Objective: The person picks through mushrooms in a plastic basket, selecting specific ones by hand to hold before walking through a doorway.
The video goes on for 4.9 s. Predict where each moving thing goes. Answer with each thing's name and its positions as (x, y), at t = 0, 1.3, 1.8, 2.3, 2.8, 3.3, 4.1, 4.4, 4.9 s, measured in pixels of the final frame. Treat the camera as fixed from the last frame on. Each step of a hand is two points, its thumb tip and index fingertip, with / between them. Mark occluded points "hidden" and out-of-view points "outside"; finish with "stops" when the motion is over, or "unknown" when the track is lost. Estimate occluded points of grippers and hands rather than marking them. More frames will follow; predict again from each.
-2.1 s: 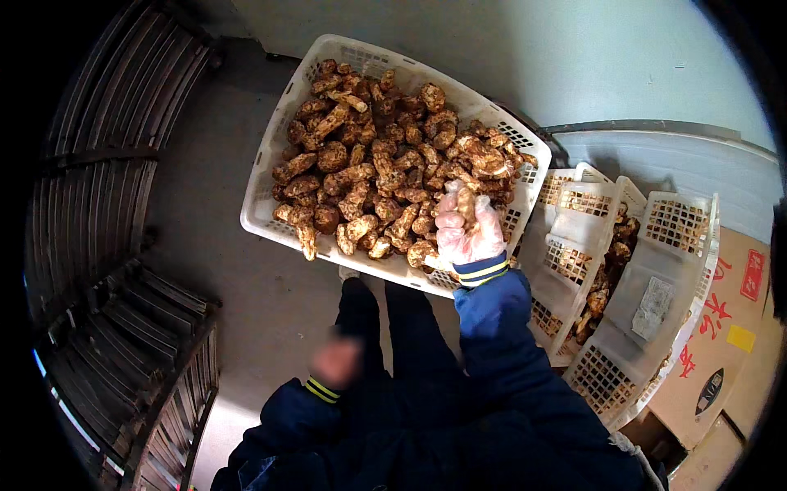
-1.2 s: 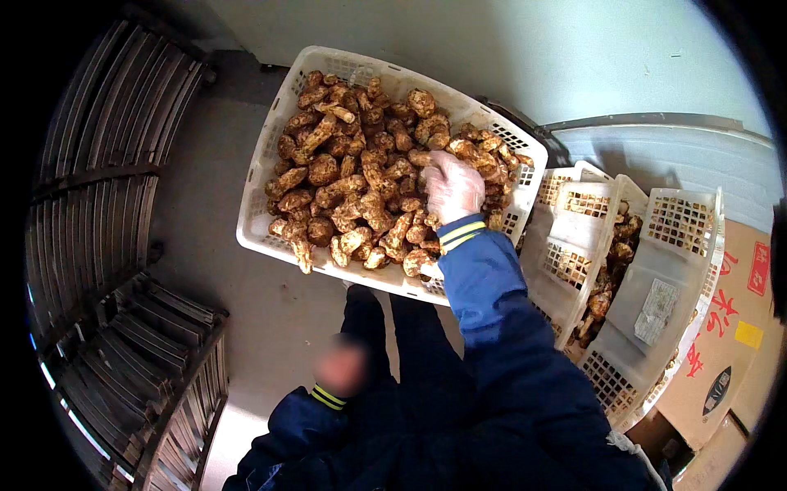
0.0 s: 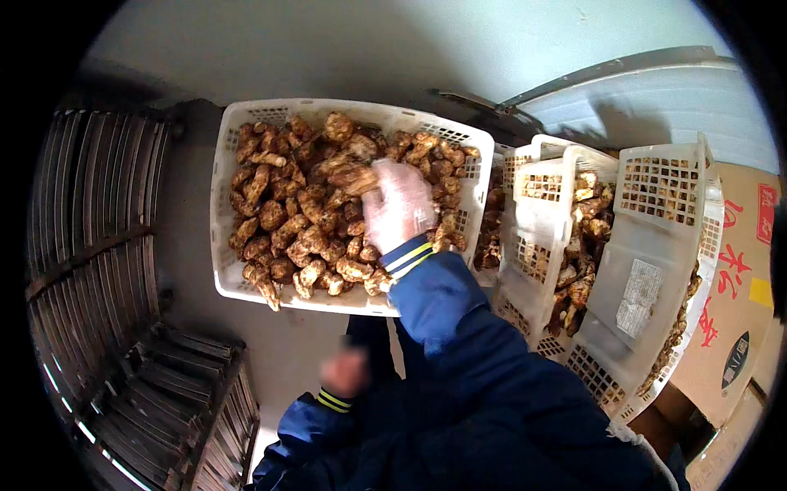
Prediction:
large dark open-cap mushroom: (354, 179) (303, 181) stops
mottled brown mushroom: hidden hidden (416, 145) (400, 195) hidden hidden hidden hidden hidden
stout tan mushroom: hidden hidden hidden hidden hidden hidden (446, 199) (428, 213) (381, 209)
left hand: (360, 359)/(359, 358) (334, 337)/(326, 356) unknown
right hand: (379, 193)/(385, 164) (423, 145)/(435, 138) (410, 150)/(423, 143) (414, 213)/(420, 198) (415, 179)/(421, 164) (437, 209)/(437, 201) (443, 210)/(465, 192) (437, 224)/(453, 204) (425, 229)/(436, 207)

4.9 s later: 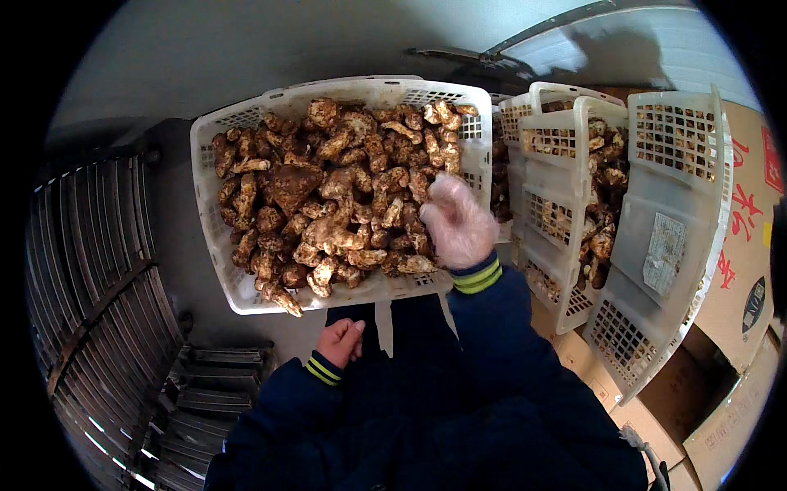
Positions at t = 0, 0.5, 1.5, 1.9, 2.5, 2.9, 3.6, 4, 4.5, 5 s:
stout tan mushroom: (382, 193) (328, 204) (328, 204) (328, 204) (328, 204) (328, 204) (328, 204) (328, 204) (328, 204) hidden
mushroom with pale split stem: hidden (427, 169) (241, 236) stops
long tan-stemmed mushroom: hidden hidden hidden (424, 150) (442, 184) (392, 157) (300, 118) stops
left hand: (361, 323)/(358, 343) (362, 323)/(358, 343) (369, 324)/(368, 341) (369, 323)/(369, 341) (367, 324)/(369, 340) (359, 322)/(358, 312) (361, 331)/(363, 325) (344, 317)/(340, 308) (349, 318)/(344, 308) (352, 320)/(349, 307)
right hand: (433, 206)/(440, 179) (440, 148)/(447, 133) (427, 173)/(435, 160) (425, 167)/(438, 150) (460, 185)/(425, 184) (404, 203)/(394, 209) (432, 188)/(437, 160) (409, 194)/(419, 179) (414, 173)/(418, 152) (350, 261)/(346, 240)

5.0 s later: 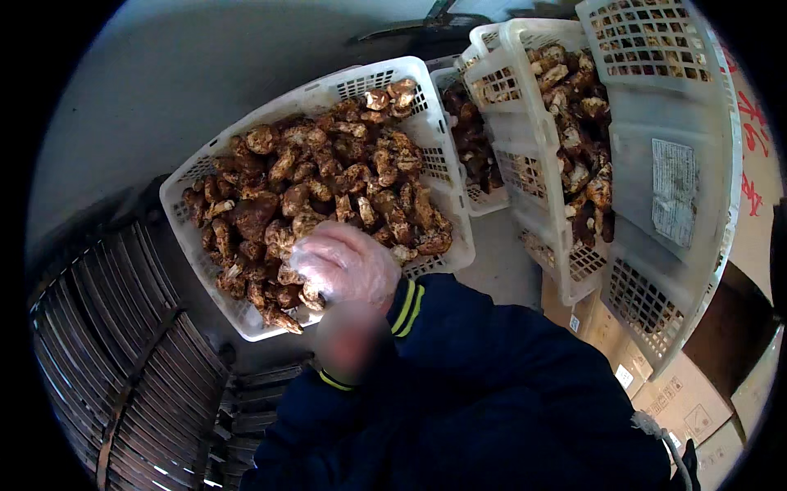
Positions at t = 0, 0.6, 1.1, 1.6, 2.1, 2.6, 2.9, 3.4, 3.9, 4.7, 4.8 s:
long speckled mushroom: (430, 227) (379, 180) (371, 123) (371, 123) hidden hidden hidden hidden hidden hidden hidden
large broad-capped mushroom with long pale stem: hidden hidden hidden hidden (423, 238) (370, 131) (332, 128) stops
left hand: (358, 324)/(352, 312) (369, 330)/(368, 325) (370, 333)/(371, 335) (365, 328)/(371, 345) stops
right hand: (315, 277)/(302, 260) (413, 185)/(421, 164) (393, 221)/(399, 190) (400, 248)/(389, 222) (421, 200)/(427, 165) (423, 189)/(431, 159) (424, 245)/(418, 237) (419, 240)/(419, 209) (436, 209)/(432, 199) (384, 230)/(386, 184) (390, 216)/(393, 173)

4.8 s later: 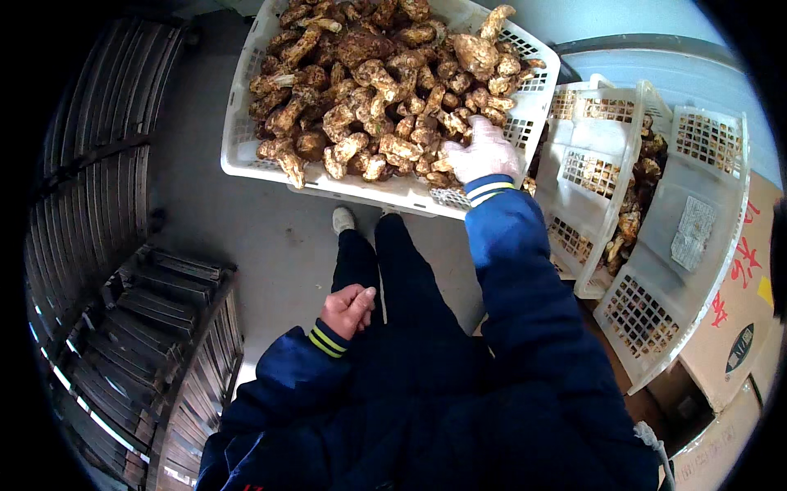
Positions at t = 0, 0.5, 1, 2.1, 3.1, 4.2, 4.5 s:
pale-stemmed mushroom: hidden hidden hidden hidden hidden (487, 165) (502, 131)
right hand: (451, 147)/(477, 117) (488, 139)/(499, 123) (446, 119)/(459, 109) (473, 167)/(483, 153) (433, 157)/(434, 157) (481, 180)/(483, 159) (491, 155)/(510, 136)

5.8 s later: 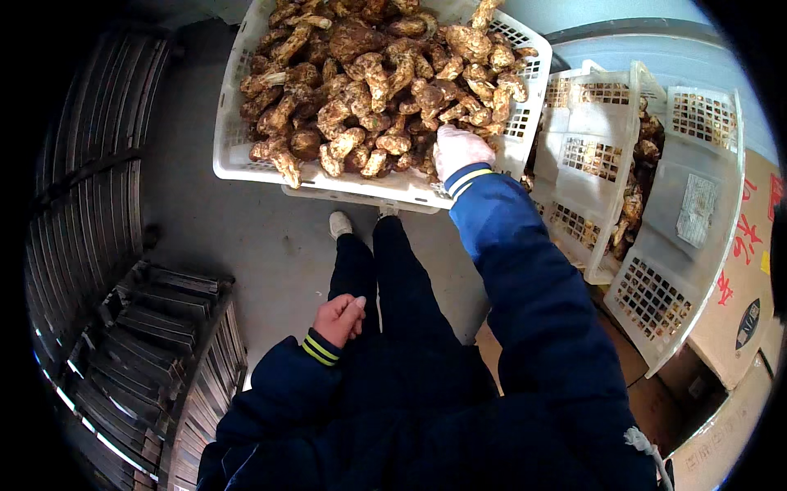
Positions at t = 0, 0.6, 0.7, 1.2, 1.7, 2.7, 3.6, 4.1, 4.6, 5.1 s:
round-capped mushroom with thick stem: hidden (455, 156) (459, 156) (493, 149) (472, 143) (460, 117) hidden hidden hidden hidden
short golden-brown mushroom: hidden hidden hidden hidden hidden hidden hidden (427, 154) (415, 154) (466, 148)
right hand: (446, 147)/(454, 144) (487, 159)/(470, 165) (491, 160)/(469, 168) (511, 160)/(509, 143) (496, 164)/(494, 144) (506, 114)/(496, 101) (408, 158)/(424, 134) (428, 160)/(438, 144) (432, 162)/(434, 146) (468, 138)/(472, 135)

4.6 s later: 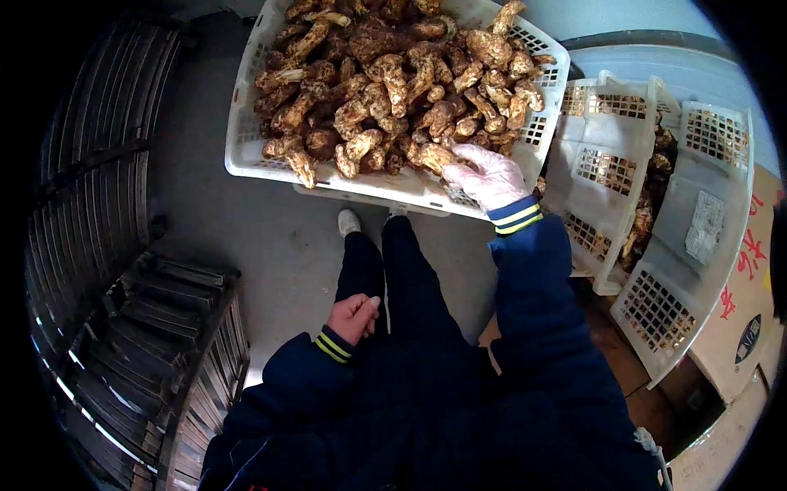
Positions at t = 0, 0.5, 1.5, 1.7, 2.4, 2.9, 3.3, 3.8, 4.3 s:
short golden-brown mushroom: (433, 157) (484, 154) hidden hidden hidden hidden hidden hidden hidden
curved pale mushroom: (358, 149) (358, 149) (358, 149) (369, 141) (476, 150) hidden hidden hidden hidden
left hand: (375, 299)/(373, 316) (375, 298)/(374, 315) (368, 307)/(370, 301) (366, 302)/(366, 297) (371, 299)/(371, 318) (368, 299)/(367, 318) (362, 302)/(363, 321) (353, 304)/(355, 321) (351, 301)/(354, 319)
right hand: (450, 166)/(453, 150) (487, 144)/(491, 141) (383, 166)/(419, 131) (350, 160)/(393, 135) (480, 165)/(495, 126) (372, 123)/(366, 108) (408, 150)/(409, 123) (386, 142)/(392, 125) (375, 69)/(358, 31)

